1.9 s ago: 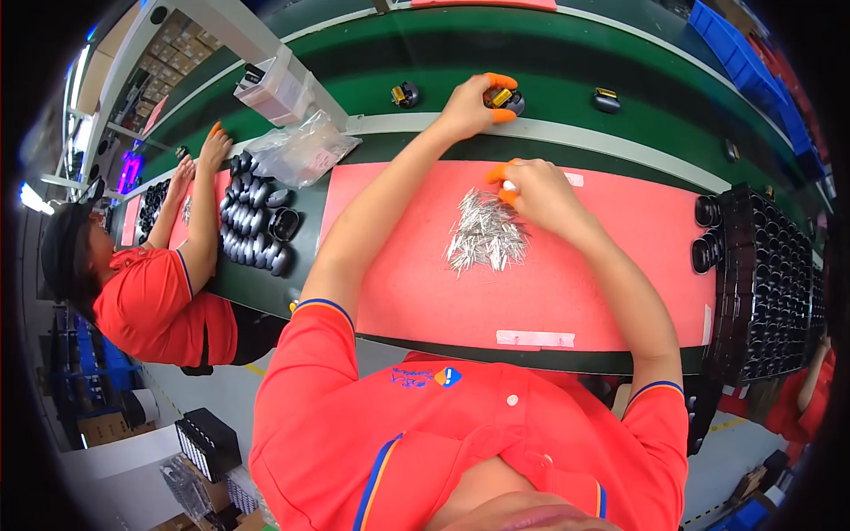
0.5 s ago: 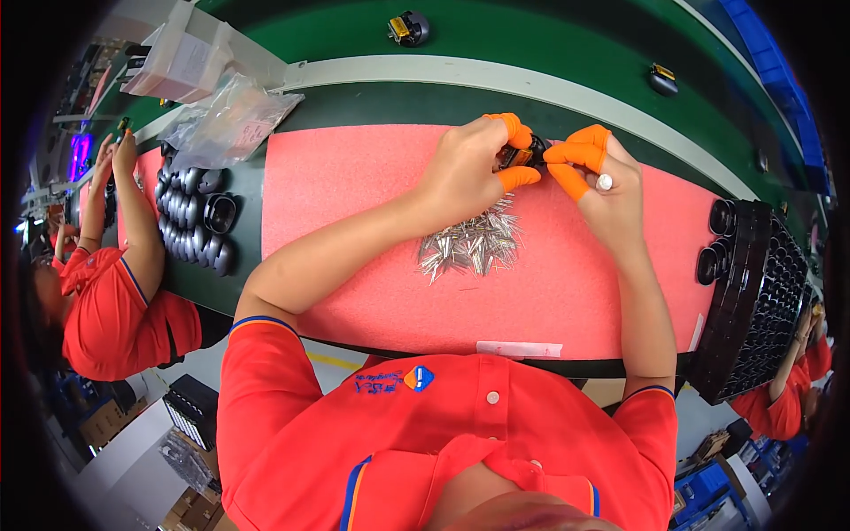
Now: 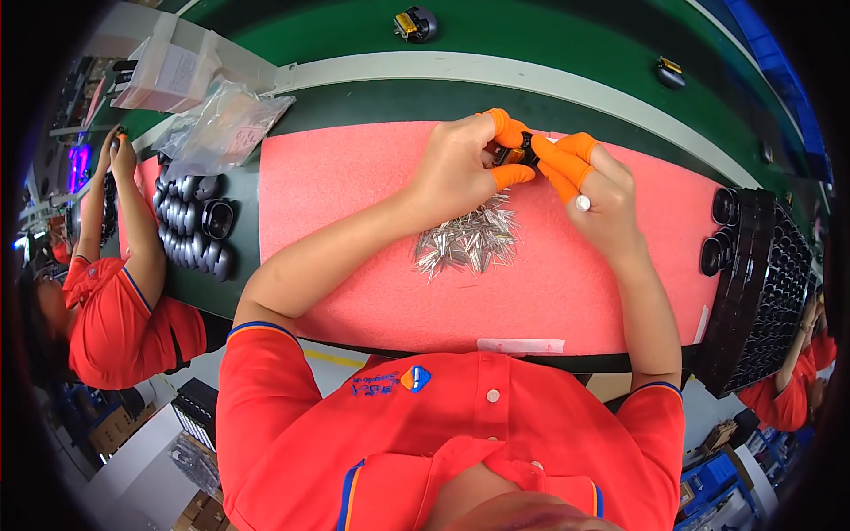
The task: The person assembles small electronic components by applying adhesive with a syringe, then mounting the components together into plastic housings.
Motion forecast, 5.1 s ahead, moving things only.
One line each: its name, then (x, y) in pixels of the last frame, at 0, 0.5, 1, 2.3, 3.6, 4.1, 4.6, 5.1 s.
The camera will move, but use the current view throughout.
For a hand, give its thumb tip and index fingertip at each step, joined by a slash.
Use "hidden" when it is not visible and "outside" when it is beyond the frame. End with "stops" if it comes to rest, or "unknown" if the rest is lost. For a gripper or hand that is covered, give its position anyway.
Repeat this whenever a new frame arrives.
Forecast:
white pen-shaped tool: (583, 203) (580, 203) (573, 211) (560, 209) (728, 248) (672, 184) (464, 171) (471, 177)
dark earbud case with yellow battery: (515, 153) (520, 167) (520, 167) (523, 169) (625, 258) (624, 212) (528, 7) (573, 23)
dark earbud case with yellow battery: (416, 24) (416, 24) (416, 24) (416, 24) (416, 24) (416, 24) (416, 24) (625, 68)
left hand: (532, 175)/(514, 144) (528, 174)/(517, 146) (526, 177)/(520, 144) (509, 167)/(511, 141) (603, 249)/(635, 218) (588, 190)/(597, 161) (503, 2)/outside (573, 40)/(562, 23)
right hand: (555, 169)/(545, 144) (554, 171)/(547, 144) (553, 174)/(542, 152) (541, 178)/(545, 157) (808, 222)/(805, 223) (747, 148)/(714, 148) (486, 178)/(477, 171) (444, 187)/(449, 182)

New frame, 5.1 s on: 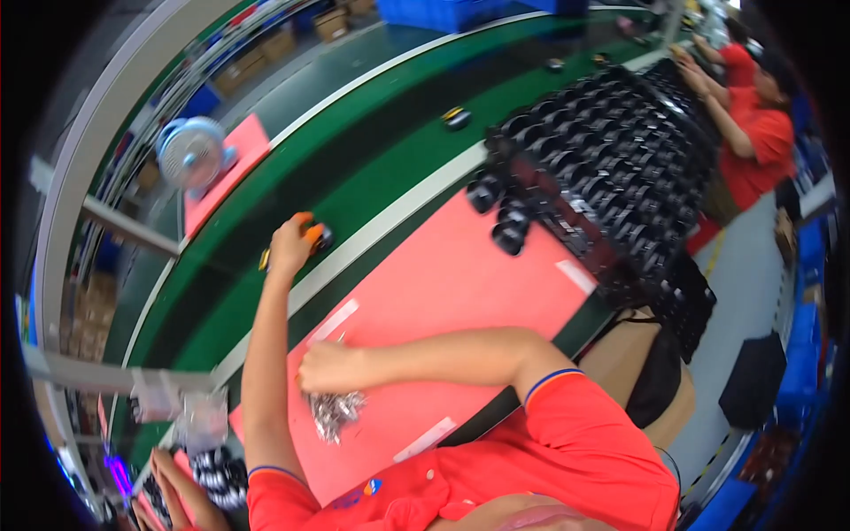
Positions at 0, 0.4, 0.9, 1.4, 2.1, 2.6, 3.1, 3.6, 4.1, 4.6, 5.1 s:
white pen-shaped tool: (324, 370) (326, 371) (328, 373) (355, 299) (359, 321) (363, 339) (370, 329) (363, 327) (359, 324) (366, 331) (363, 337)
dark earbud case with yellow battery: (317, 238) (318, 236) (298, 334) (297, 345) (291, 345) (291, 348) (289, 354) (282, 358) (281, 356) (276, 357) (272, 364)
left hand: (319, 228)/(309, 221) (319, 234)/(311, 218) (309, 334)/(294, 316) (328, 339)/(311, 319) (329, 341)/(307, 342) (330, 344)/(310, 340) (333, 341)/(310, 341) (329, 342)/(309, 334) (324, 340)/(308, 326) stops
right hand: (322, 385)/(322, 380) (325, 377)/(321, 371) (339, 374)/(326, 376) (338, 326)/(332, 320) (337, 323)/(319, 319) (342, 327)/(316, 324) (350, 322)/(325, 316) (344, 323)/(321, 321) (339, 324)/(313, 312) (348, 325)/(325, 315) (348, 326)/(336, 322)

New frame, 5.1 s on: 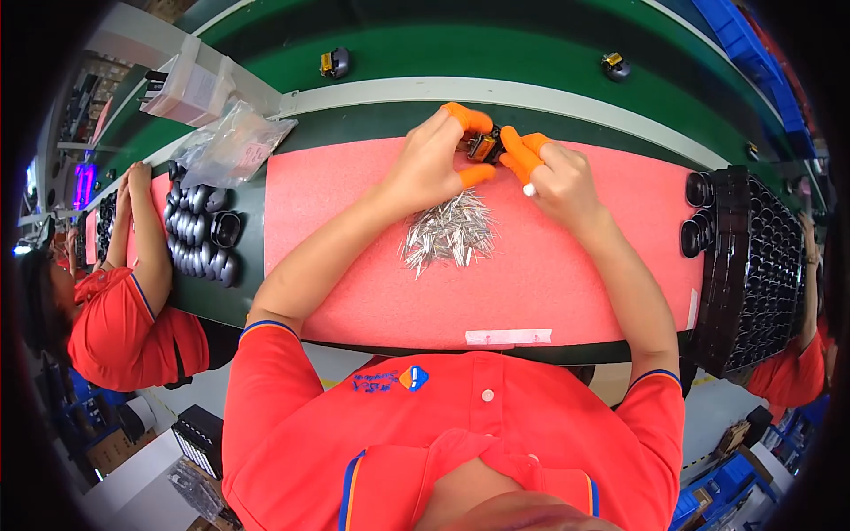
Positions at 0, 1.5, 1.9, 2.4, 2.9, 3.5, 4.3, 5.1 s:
white pen-shaped tool: (530, 190) (618, 114) (591, 109) (490, 144) (484, 169) (547, 155) (540, 167) (553, 140)
dark earbud case with yellow battery: (485, 145) (539, 57) (549, 56) stops
dark earbud case with yellow battery: (335, 62) (335, 62) (368, 57) (410, 53) (432, 120) (452, 145) (455, 143) (463, 144)
left hand: (485, 164)/(485, 130) (538, 82)/(532, 45) (432, 33)/(418, 17) (422, 55)/(402, 37) (460, 126)/(442, 95) (490, 168)/(471, 138) (486, 166)/(474, 136) (493, 163)/(497, 116)
right hand: (520, 166)/(518, 154) (673, 71)/(629, 45) (602, 52)/(555, 47) (473, 161)/(467, 152) (478, 169)/(461, 156) (510, 152)/(507, 142) (504, 155)/(494, 141) (498, 139)/(492, 119)

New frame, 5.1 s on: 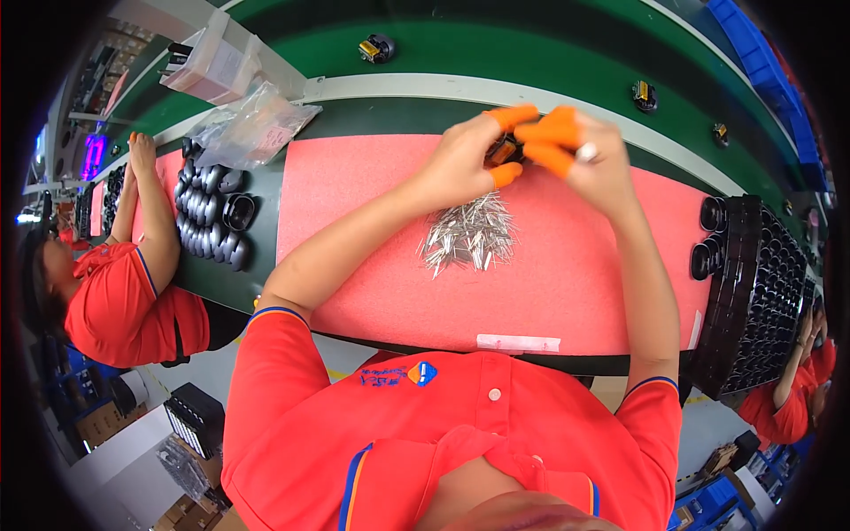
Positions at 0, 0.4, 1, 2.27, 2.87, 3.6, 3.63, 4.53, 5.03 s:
white pen-shaped tool: (586, 154) (608, 171) (604, 149) (504, 180) (594, 176) (584, 170) (586, 172) (571, 177) (553, 203)
dark earbud case with yellow battery: (505, 150) (530, 210) (545, 169) (596, 74) stops
dark earbud case with yellow battery: (377, 49) (377, 49) (377, 49) (473, 48) (501, 151) (496, 146) (496, 145) (493, 144) (489, 147)
left hand: (523, 169)/(532, 123) (549, 236)/(560, 196) (552, 178)/(550, 155) (474, 59)/(464, 36) (508, 164)/(501, 141) (508, 170)/(500, 151) (508, 169)/(501, 150) (510, 168)/(501, 150) (508, 168)/(502, 143)
right hand: (532, 147)/(528, 125) (691, 120)/(625, 90) (667, 108)/(610, 98) (496, 180)/(481, 168) (549, 176)/(539, 162) (538, 167)/(538, 156) (538, 172)/(537, 160) (535, 165)/(532, 148) (533, 173)/(523, 154)

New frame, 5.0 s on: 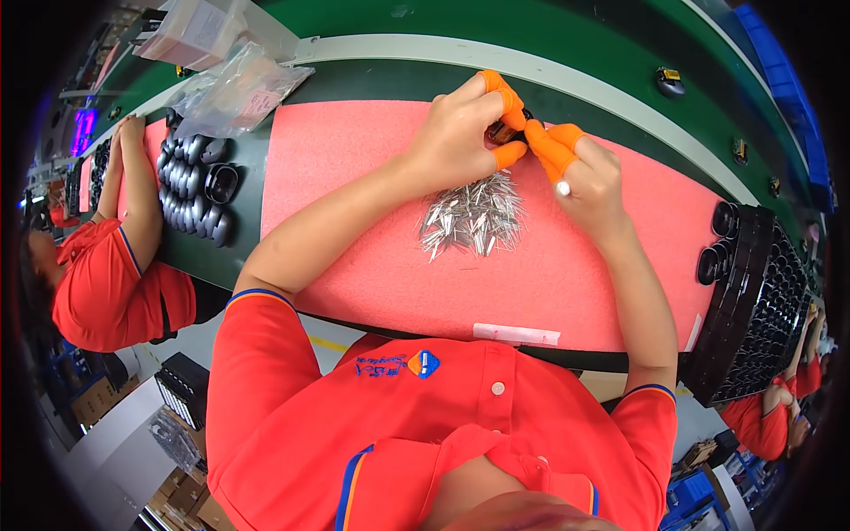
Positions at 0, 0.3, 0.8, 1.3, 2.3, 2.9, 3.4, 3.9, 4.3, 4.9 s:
white pen-shaped tool: (563, 189) (622, 138) (621, 157) (608, 147) (536, 110) (517, 130) stops
dark earbud case with yellow battery: (510, 127) (543, 148) (535, 192) (560, 175) (639, 6) stops
left hand: (517, 146)/(512, 119) (529, 157)/(557, 126) (550, 217)/(562, 176) (535, 193)/(547, 159) (459, 20)/(460, 4) (465, 30)/(470, 21) (465, 32)/(472, 24) stops
right hand: (544, 154)/(536, 133) (596, 108)/(566, 80) (702, 112)/(642, 70) (665, 102)/(614, 88) (499, 111)/(484, 124) (481, 140)/(472, 136) stops

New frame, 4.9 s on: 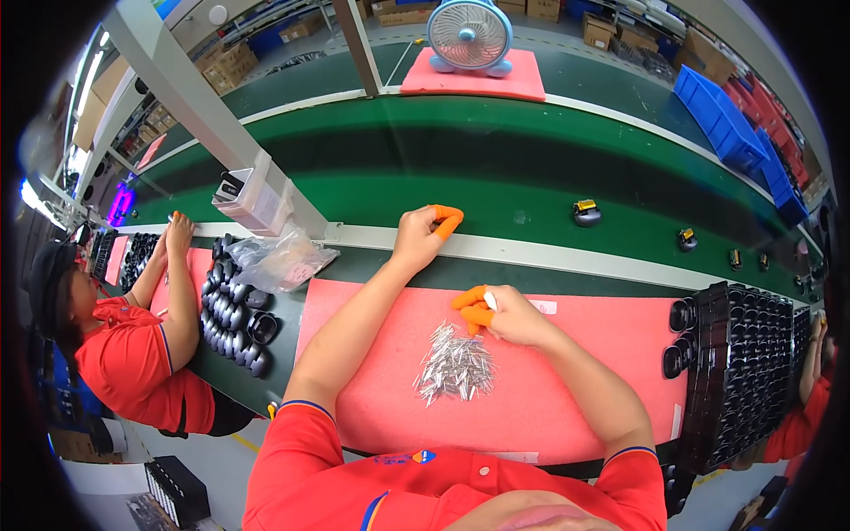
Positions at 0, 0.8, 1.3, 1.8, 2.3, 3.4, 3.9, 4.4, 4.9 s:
white pen-shaped tool: (490, 300) (492, 299) (490, 300) (490, 300) (483, 298) (463, 293) (473, 291) (478, 299) (490, 295)
left hand: (453, 220)/(455, 213) (459, 225)/(456, 216) (457, 226)/(455, 219) (453, 218)/(452, 210) (463, 215)/(466, 189) (580, 223)/(609, 172) (527, 236)/(589, 147) (454, 102)/outside (303, 84)/outside

